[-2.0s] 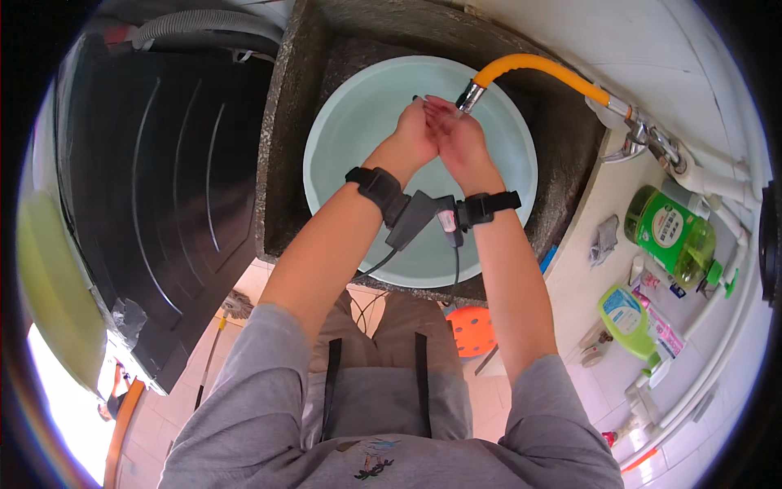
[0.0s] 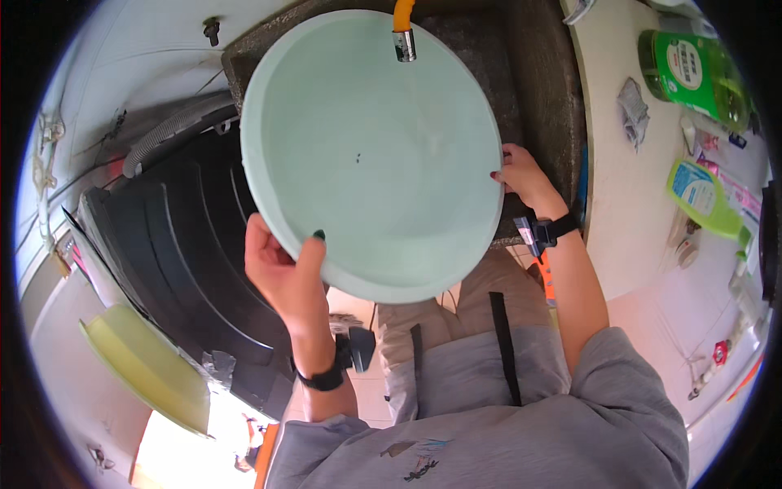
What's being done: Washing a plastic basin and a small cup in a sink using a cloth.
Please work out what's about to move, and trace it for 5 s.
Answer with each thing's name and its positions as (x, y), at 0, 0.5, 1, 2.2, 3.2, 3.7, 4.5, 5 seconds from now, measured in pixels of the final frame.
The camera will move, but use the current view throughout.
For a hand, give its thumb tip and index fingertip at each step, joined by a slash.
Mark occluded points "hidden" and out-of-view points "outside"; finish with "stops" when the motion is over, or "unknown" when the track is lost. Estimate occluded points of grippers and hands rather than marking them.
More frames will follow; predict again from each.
pale mint-green plastic basin: (370, 156) (304, 158) (320, 140) (429, 203) (496, 163) (511, 139) (401, 143) (372, 131)
left hand: (318, 231)/(299, 220) (333, 312)/(297, 322) (313, 276)/(283, 261) (265, 199)/(280, 184) (409, 184)/(413, 158) (408, 150)/(408, 121) (323, 181)/(307, 147) (367, 255)/(348, 241)
right hand: (496, 173)/(496, 153) (429, 150)/(414, 128) (435, 108)/(438, 98) (592, 149)/(567, 152) (476, 288)/(486, 268) (498, 291)/(502, 278) (497, 228)/(492, 218) (477, 154)/(473, 140)

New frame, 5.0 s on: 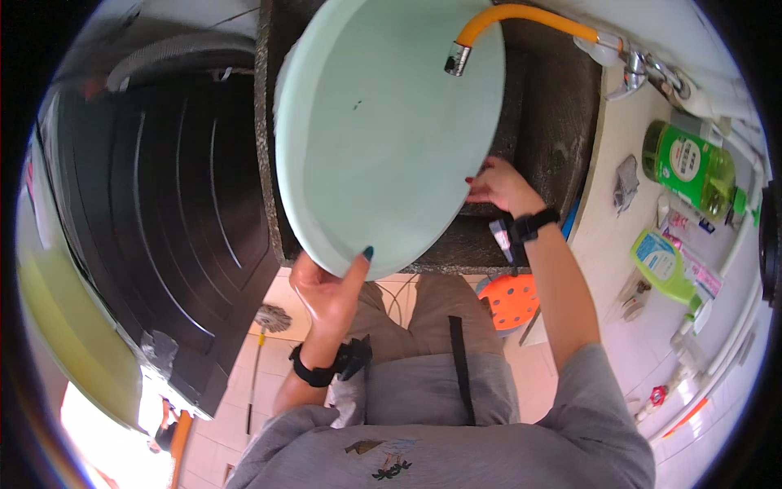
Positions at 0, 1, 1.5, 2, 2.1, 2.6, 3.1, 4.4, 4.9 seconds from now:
pale mint-green plastic basin: (385, 128) (326, 156) (338, 125) (350, 108) (365, 102) (379, 91) (376, 143) (375, 212) (448, 219)
left hand: (361, 255)/(346, 236) (383, 339)/(388, 334) (342, 274)/(336, 264) (344, 251)/(337, 240) (345, 241)/(331, 223) (315, 202)/(292, 181) (251, 219)/(241, 181) (177, 164)/(186, 162) (248, 190)/(273, 188)
right hand: (470, 180)/(467, 165) (417, 137)/(406, 110) (472, 63)/(455, 63) (481, 46)/(465, 48) (489, 51)/(472, 53) (506, 67)/(486, 72) (479, 143)/(476, 137) (458, 232)/(446, 218) (589, 198)/(569, 183)

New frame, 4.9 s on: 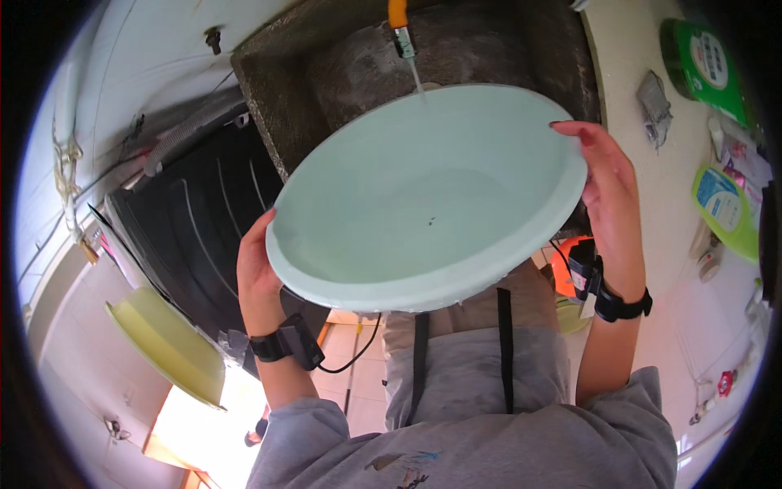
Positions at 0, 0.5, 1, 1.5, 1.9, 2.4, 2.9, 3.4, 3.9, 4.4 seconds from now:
pale mint-green plastic basin: (426, 203) (436, 202) (466, 202) (452, 167) (451, 207) (486, 174) (475, 119) (419, 118) (326, 158) (218, 244)
left hand: (273, 213)/(290, 206) (341, 201)/(356, 199) (358, 185)/(374, 183) (389, 216)/(397, 204) (387, 219)/(393, 186) (406, 169)/(406, 145) (382, 125)/(372, 103) (338, 176)/(310, 155) (336, 292)/(289, 264) (283, 314)/(250, 305)
right hand: (587, 142)/(564, 129) (581, 189)/(583, 129) (639, 124)/(615, 117) (529, 246)/(535, 222) (551, 331)/(525, 294) (497, 319)/(502, 321) (528, 253)/(528, 249) (546, 196)/(545, 185) (475, 189)/(474, 172) (586, 26)/(568, 16)

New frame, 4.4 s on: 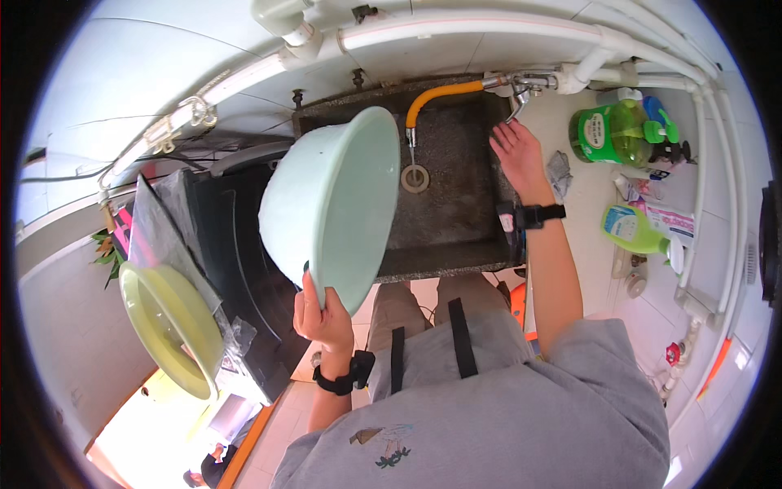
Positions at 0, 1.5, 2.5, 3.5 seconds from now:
pale mint-green plastic basin: (332, 208) (406, 242) (411, 231) (411, 231)
left hand: (318, 288)/(306, 270) (369, 302)/(375, 292) (263, 425)/(260, 423) (267, 421)/(265, 418)
right hand: (514, 128)/(506, 122) (478, 267)/(475, 263) (155, 361)/(161, 345) (168, 326)/(167, 327)

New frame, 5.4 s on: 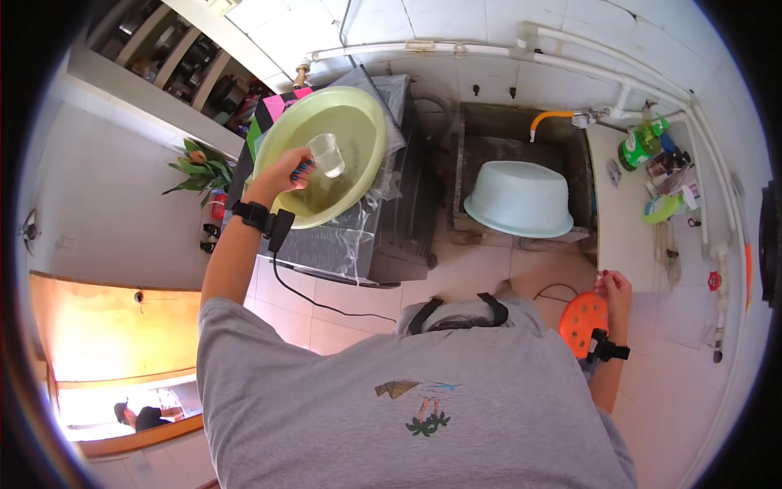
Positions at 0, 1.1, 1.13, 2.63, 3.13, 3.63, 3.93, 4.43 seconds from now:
pale mint-green plastic basin: (519, 199) (519, 199) (519, 199) (514, 206) (515, 197) (514, 166) stops
small clear plastic cup: (326, 154) (385, 122) (396, 118) (547, 158) (559, 151) (551, 143) (549, 143) (544, 141)
left hand: (313, 158)/(304, 163) (366, 130)/(360, 140) (378, 124)/(372, 134) (471, 210)/(474, 221) (470, 195)/(483, 197) (487, 160)/(494, 164) stops
right hand: (608, 273)/(601, 275) (601, 255)/(596, 257) (601, 253)/(595, 255) (542, 172)/(545, 148) (556, 167)/(557, 143) (552, 157)/(548, 135) stops

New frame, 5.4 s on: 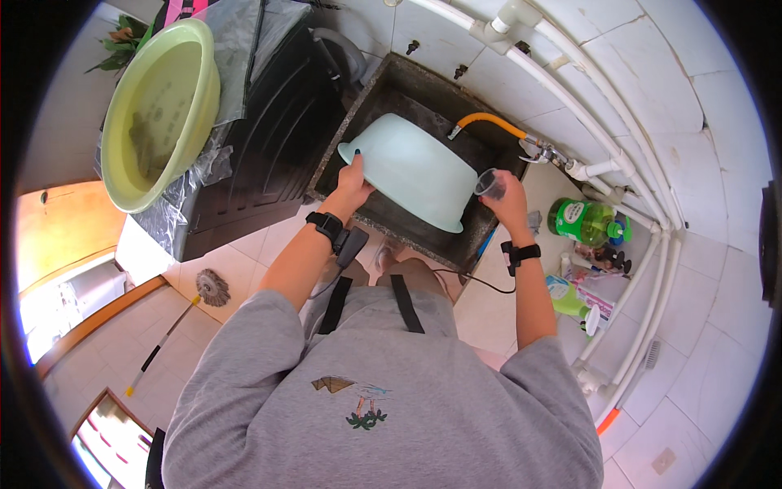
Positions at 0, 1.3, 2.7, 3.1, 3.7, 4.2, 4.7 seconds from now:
pale mint-green plastic basin: (409, 170) (397, 194) (405, 175) (395, 171) (398, 175) (403, 187) (389, 196)
small clear plastic cup: (491, 185) (197, 122) (417, 134) (447, 190) (461, 190) (478, 182) (449, 141)
left hand: (357, 154)/(369, 158) (381, 204)/(393, 204) (351, 182)/(364, 181) (335, 189)/(346, 183) (335, 193)/(344, 187) (338, 203)/(347, 193) (341, 221)/(352, 210)
right hand: (483, 201)/(492, 177) (205, 124)/(190, 116) (394, 171)/(414, 118) (439, 201)/(452, 179) (467, 203)/(468, 181) (479, 192)/(484, 176) (436, 168)/(448, 135)

